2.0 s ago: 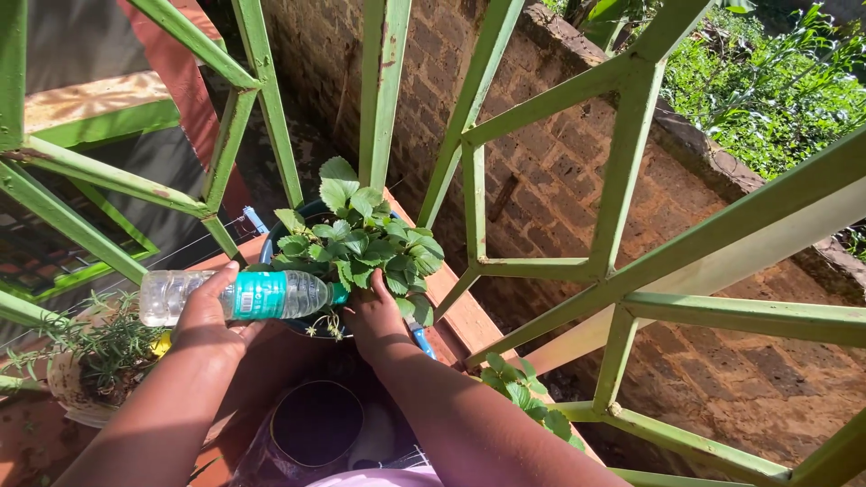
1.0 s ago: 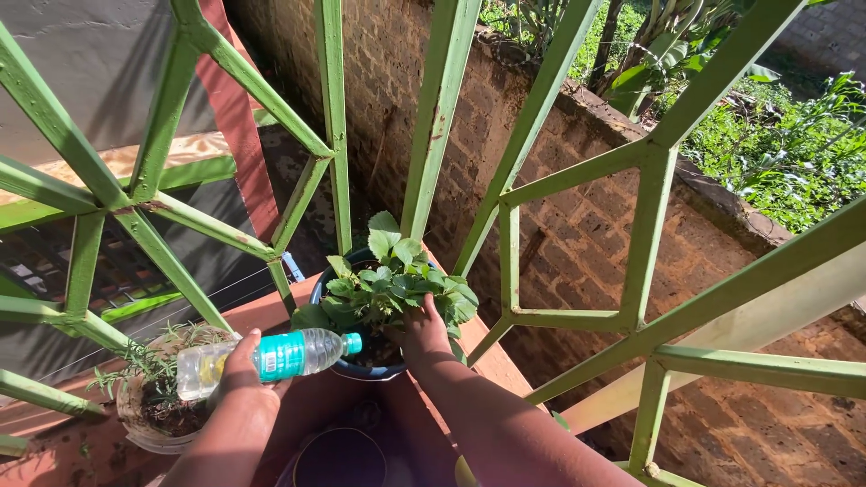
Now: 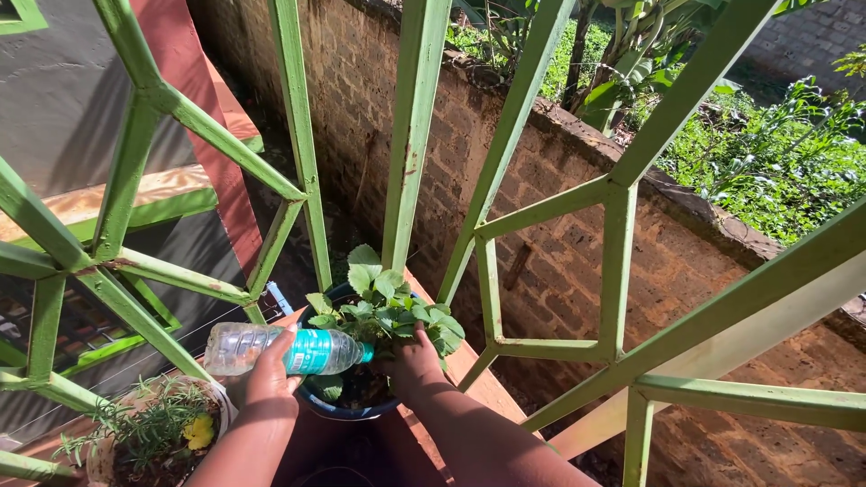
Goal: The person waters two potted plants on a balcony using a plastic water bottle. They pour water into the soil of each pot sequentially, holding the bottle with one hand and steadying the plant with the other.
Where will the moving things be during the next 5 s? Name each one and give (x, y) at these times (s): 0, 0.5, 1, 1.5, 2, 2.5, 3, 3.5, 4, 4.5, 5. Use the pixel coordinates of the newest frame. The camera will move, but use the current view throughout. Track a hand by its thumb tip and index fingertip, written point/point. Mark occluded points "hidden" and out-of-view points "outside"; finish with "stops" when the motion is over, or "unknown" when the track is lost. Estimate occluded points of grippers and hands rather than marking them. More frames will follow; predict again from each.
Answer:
clear plastic water bottle with teal label and cap: (287, 352) (279, 360) (280, 358) (286, 354) (267, 348) (275, 342) (265, 351) (277, 358) (255, 363) (249, 369) (242, 375)
left hand: (293, 328)/(257, 355) (287, 337)/(252, 360) (291, 335)/(252, 361) (297, 330)/(255, 350) (282, 324)/(246, 340) (293, 310)/(241, 344) (284, 328)/(221, 354) (279, 333)/(257, 352) (222, 344)/(239, 365) (212, 355)/(238, 369) (206, 360)/(226, 378)
right hand: (395, 378)/(377, 368) (396, 376)/(379, 368) (397, 376)/(378, 368) (394, 373)/(384, 374) (376, 377)/(368, 373) (377, 370)/(384, 355) (392, 378)/(386, 371) (391, 384)/(385, 386) (368, 435)/(400, 416) (337, 362)/(342, 340) (295, 429)/(266, 416)

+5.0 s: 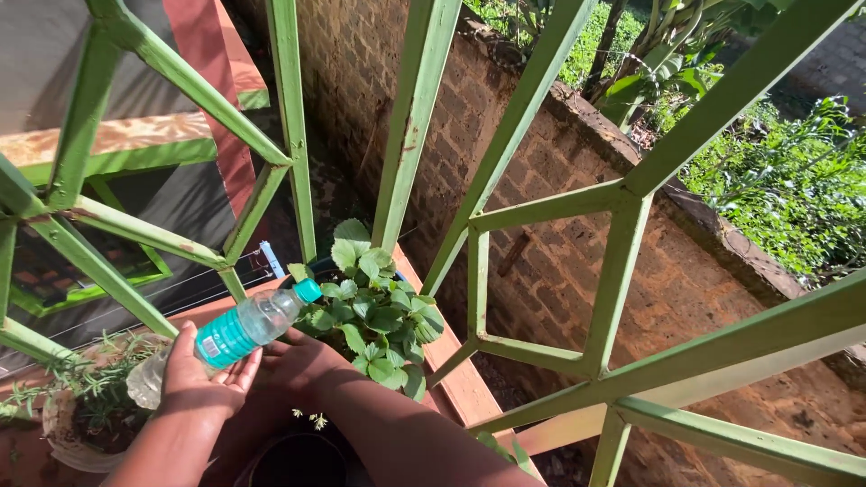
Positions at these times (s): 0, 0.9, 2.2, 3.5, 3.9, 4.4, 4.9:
clear plastic water bottle with teal label and cap: (225, 338) (233, 357) (246, 349) (269, 318) (287, 289) (292, 285) (280, 294)
left hand: (188, 319)/(207, 339) (191, 334)/(225, 365) (234, 326)/(225, 362) (278, 295)/(248, 317) (308, 280)/(264, 279) (314, 276)/(270, 277) (319, 263)/(255, 278)
right hand: (275, 397)/(246, 381) (309, 372)/(310, 349) (368, 354)/(347, 320) (364, 363)/(354, 331) (359, 366)/(359, 333) (358, 367)/(360, 333) (355, 362)/(352, 341)

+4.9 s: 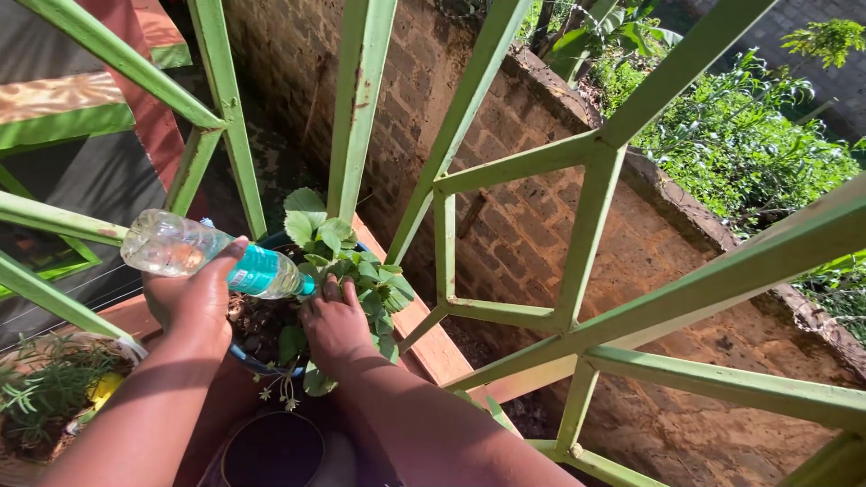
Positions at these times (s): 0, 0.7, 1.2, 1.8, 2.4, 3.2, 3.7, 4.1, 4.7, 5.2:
clear plastic water bottle with teal label and cap: (216, 258) (209, 250) (188, 303) (186, 304) (183, 317) (205, 314) (212, 298) (216, 285) (213, 276) (208, 278)
left hand: (257, 222)/(186, 244) (219, 216)/(181, 249) (153, 284)/(178, 302) (141, 289)/(180, 306) (135, 303)/(173, 319) (164, 297)/(190, 323) (209, 274)/(187, 315) (216, 262)/(185, 294) (215, 252)/(178, 293) (208, 252)/(173, 285)
right hand: (311, 328)/(306, 307) (317, 329)/(304, 296) (312, 337)/(305, 291) (280, 310)/(270, 305) (279, 345)/(261, 318) (309, 322)/(311, 285) (309, 339)/(318, 293) stops

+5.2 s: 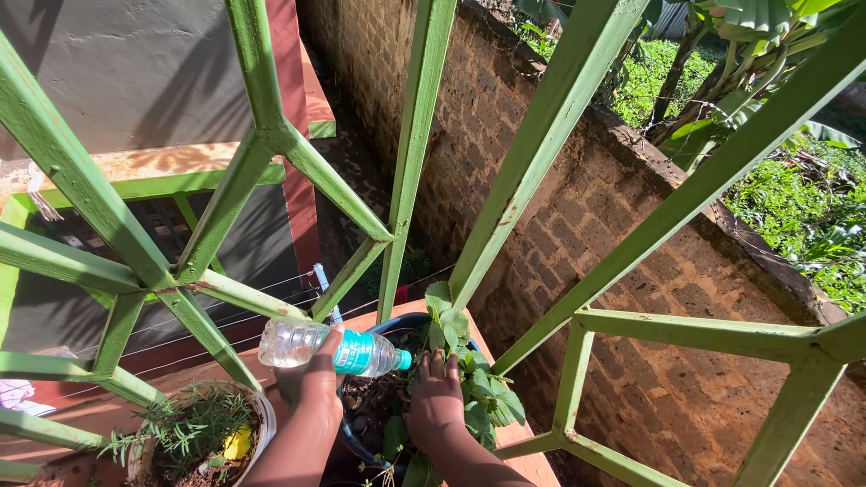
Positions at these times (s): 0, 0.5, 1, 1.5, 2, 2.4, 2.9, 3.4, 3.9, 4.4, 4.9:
clear plastic water bottle with teal label and cap: (333, 349) (306, 340) (316, 316) (326, 343) (324, 341) (319, 344) (315, 330) (318, 326) (322, 322) (325, 312) (318, 360)
left hand: (340, 327)/(302, 349) (318, 323)/(270, 345) (337, 302)/(285, 312) (349, 329)/(296, 333) (347, 328)/(295, 332) (341, 330)/(288, 341) (340, 319)/(285, 321) (345, 317)/(289, 318) (350, 314)/(297, 313) (358, 307)/(293, 299) (296, 335)/(304, 353)
right hand: (403, 416)/(417, 369) (393, 412)/(401, 362) (392, 415)/(402, 369) (390, 414)/(400, 366) (392, 417)/(393, 368) (392, 414)/(393, 373) (392, 415)/(391, 373) (394, 421)/(393, 376) stops

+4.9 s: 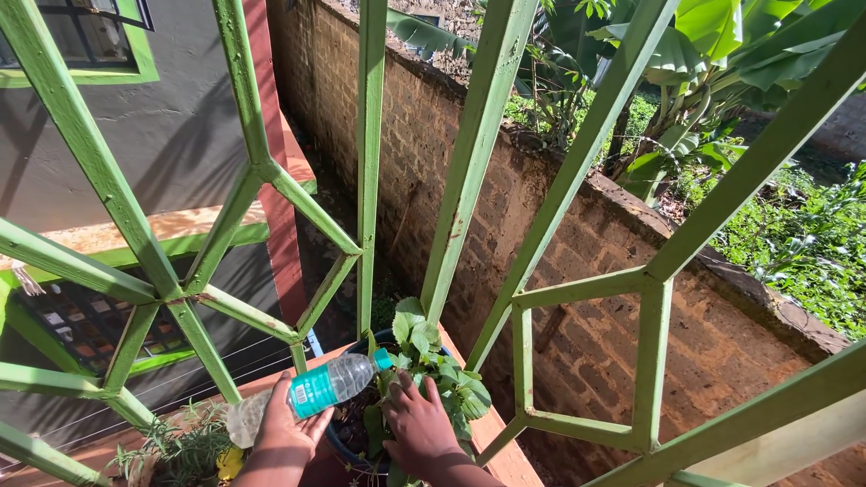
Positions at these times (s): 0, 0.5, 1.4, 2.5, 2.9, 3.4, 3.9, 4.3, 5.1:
clear plastic water bottle with teal label and cap: (309, 392) (323, 384) (329, 386) (330, 377) (336, 373) (332, 381) (327, 385) (317, 380) (312, 378)
left hand: (286, 369)/(296, 387) (296, 363)/(313, 387) (301, 365)/(316, 383) (300, 359)/(314, 381) (304, 354)/(321, 375) (302, 366)/(337, 393) (296, 366)/(324, 396) (289, 362)/(313, 386) (283, 359)/(307, 383)
right hand: (380, 447)/(383, 404) (381, 444)/(382, 402) (387, 430)/(402, 376) (417, 378)/(434, 356) (403, 376)/(422, 366) (390, 375)/(408, 374) (377, 378)/(404, 356) (372, 387)/(378, 377) (391, 402)/(405, 367)

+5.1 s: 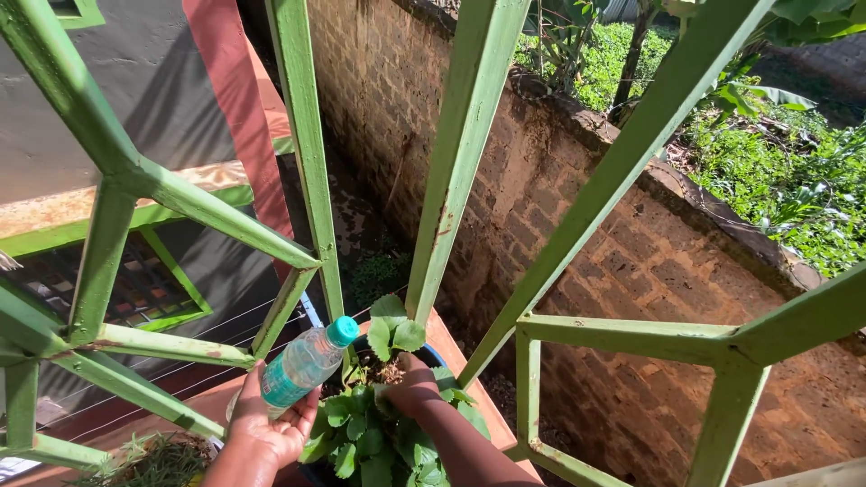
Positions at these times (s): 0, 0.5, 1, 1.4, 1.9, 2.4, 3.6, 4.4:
clear plastic water bottle with teal label and cap: (294, 375) (291, 377) (296, 374) (313, 373) (339, 348) (347, 342) stops
left hand: (259, 356)/(289, 379) (255, 362)/(287, 391) (262, 350)/(278, 376) (307, 351)/(287, 392) (362, 348)/(318, 335) (371, 345)/(327, 323) (377, 346)/(332, 318) (375, 348)/(330, 316)
right hand: (384, 396)/(400, 354) (357, 398)/(371, 367) (362, 476)/(357, 404) (370, 485)/(358, 421) (372, 483)/(359, 421) (368, 480)/(357, 418) (366, 483)/(354, 425) outside/(359, 421)

